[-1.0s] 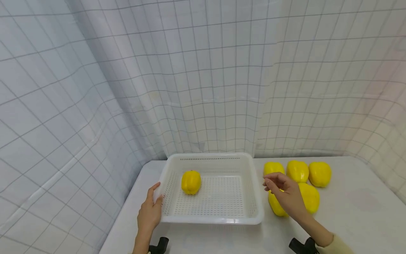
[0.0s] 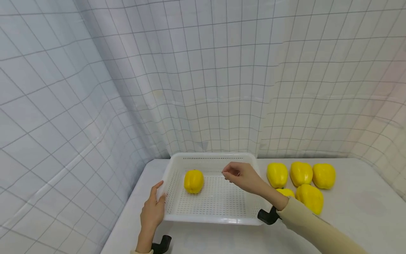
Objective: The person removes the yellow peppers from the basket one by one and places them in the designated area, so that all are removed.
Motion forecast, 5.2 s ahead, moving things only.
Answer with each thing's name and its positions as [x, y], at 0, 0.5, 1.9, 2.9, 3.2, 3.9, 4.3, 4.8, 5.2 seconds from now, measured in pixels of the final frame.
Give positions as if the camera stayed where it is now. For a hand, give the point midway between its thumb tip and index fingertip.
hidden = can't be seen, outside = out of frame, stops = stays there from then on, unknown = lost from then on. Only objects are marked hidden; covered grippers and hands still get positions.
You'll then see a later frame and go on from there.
yellow bell pepper: [194, 182] [194, 182] [193, 182] [194, 184] [197, 185] [202, 187] [204, 185] [213, 177] [225, 171]
right hand: [217, 175] [202, 174] [187, 177] [189, 181] [191, 183] [196, 183] [198, 181] [207, 173] [219, 167]

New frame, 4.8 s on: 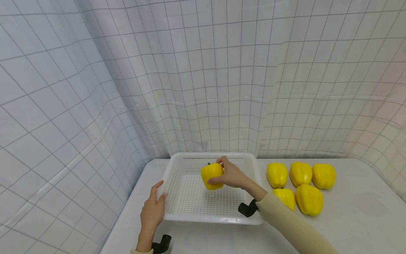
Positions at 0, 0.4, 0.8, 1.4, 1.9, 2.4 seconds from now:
yellow bell pepper: [213, 176] [224, 171] [241, 167] [270, 165] [300, 167] [329, 176]
right hand: [206, 173] [219, 167] [235, 162] [265, 159] [296, 161] [322, 169]

